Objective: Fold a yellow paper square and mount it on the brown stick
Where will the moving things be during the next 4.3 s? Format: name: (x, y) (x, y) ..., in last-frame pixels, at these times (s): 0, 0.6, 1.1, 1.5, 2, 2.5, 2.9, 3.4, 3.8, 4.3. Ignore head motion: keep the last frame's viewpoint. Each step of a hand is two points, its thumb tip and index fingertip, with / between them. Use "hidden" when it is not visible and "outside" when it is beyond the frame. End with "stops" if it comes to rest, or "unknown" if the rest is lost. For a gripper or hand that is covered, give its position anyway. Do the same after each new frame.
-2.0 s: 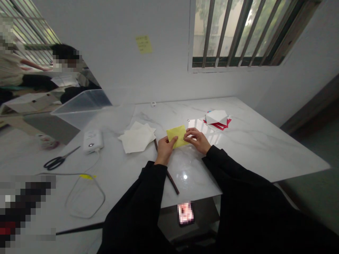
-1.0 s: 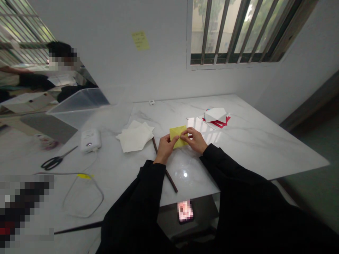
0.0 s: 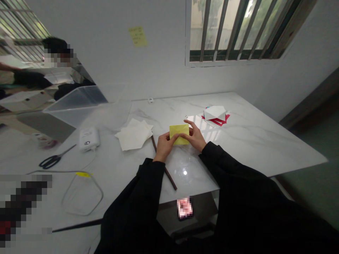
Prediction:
folded yellow paper square: (179, 133) (179, 134) (179, 133) (179, 134) (183, 131) (190, 124) (185, 132) (183, 135) (185, 133) (185, 133)
long brown stick: (165, 169) (165, 169) (165, 169) (165, 169) (165, 169) (173, 165) (167, 133) (160, 149) stops
left hand: (180, 134)/(179, 133) (180, 133)/(179, 132) (180, 133)/(179, 132) (180, 133)/(179, 132) (177, 129)/(175, 128) (166, 148)/(172, 143) (168, 136)/(168, 132) (175, 132)/(179, 128) (179, 136)/(183, 131) (179, 137)/(184, 133)
right hand: (179, 134)/(183, 121) (179, 134)/(182, 126) (179, 135)/(182, 127) (179, 135)/(181, 128) (182, 131)/(182, 128) (191, 124)/(189, 123) (186, 133)/(184, 130) (182, 133)/(182, 133) (183, 133)/(183, 132) (184, 133)/(184, 131)

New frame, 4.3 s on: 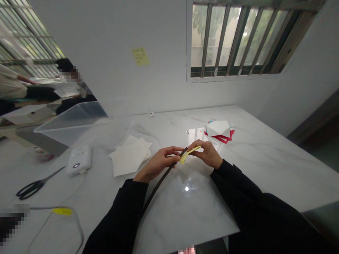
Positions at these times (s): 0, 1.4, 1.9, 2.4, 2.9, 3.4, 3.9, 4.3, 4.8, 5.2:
folded yellow paper square: (189, 153) (190, 149) (182, 141) (178, 137) (181, 141) (179, 138) (181, 140) stops
left hand: (182, 159)/(186, 153) (182, 167)/(184, 161) (174, 157)/(174, 156) (172, 154)/(170, 153) (176, 156)/(172, 158) stops
right hand: (187, 153)/(187, 151) (191, 151)/(189, 142) (195, 138)/(195, 135) (188, 164)/(184, 169) (195, 148)/(197, 134) (189, 158)/(188, 162) (190, 154)/(187, 157) (197, 146)/(196, 136) (189, 159)/(187, 164) (189, 156)/(185, 160)

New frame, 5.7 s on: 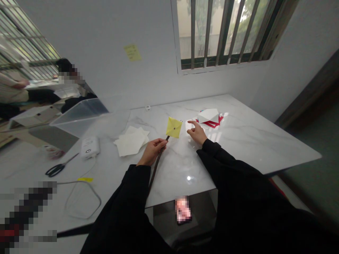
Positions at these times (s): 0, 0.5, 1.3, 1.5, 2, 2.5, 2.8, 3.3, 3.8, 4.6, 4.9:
long brown stick: (157, 162) (157, 163) (157, 163) (156, 164) (157, 164) (157, 164) (157, 163) (158, 163) (157, 163) (172, 155) (172, 155)
left hand: (168, 142)/(167, 145) (169, 142)/(167, 146) (168, 141)/(167, 144) (168, 141)/(167, 144) (169, 142)/(167, 145) (169, 142)/(167, 145) (169, 142)/(166, 144) (169, 143)/(167, 145) (168, 142)/(167, 144) (197, 148)/(198, 146) (195, 145)/(196, 140)
right hand: (189, 131)/(188, 123) (186, 136)/(181, 129) (183, 140)/(180, 143) (184, 137)/(182, 140) (189, 133)/(185, 131) (188, 135)/(184, 128) (186, 138)/(184, 142) (188, 135)/(184, 130) (188, 137)/(184, 133) (188, 135)/(187, 132) (189, 134)/(188, 131)

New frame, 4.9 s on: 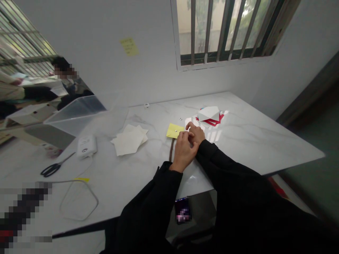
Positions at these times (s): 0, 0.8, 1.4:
long brown stick: (171, 153) (164, 144) (157, 157)
left hand: (195, 144)/(195, 138) (168, 145)/(166, 144) (168, 140)/(165, 138)
right hand: (188, 133)/(187, 129) (190, 132)/(188, 130) (189, 132)/(187, 120)

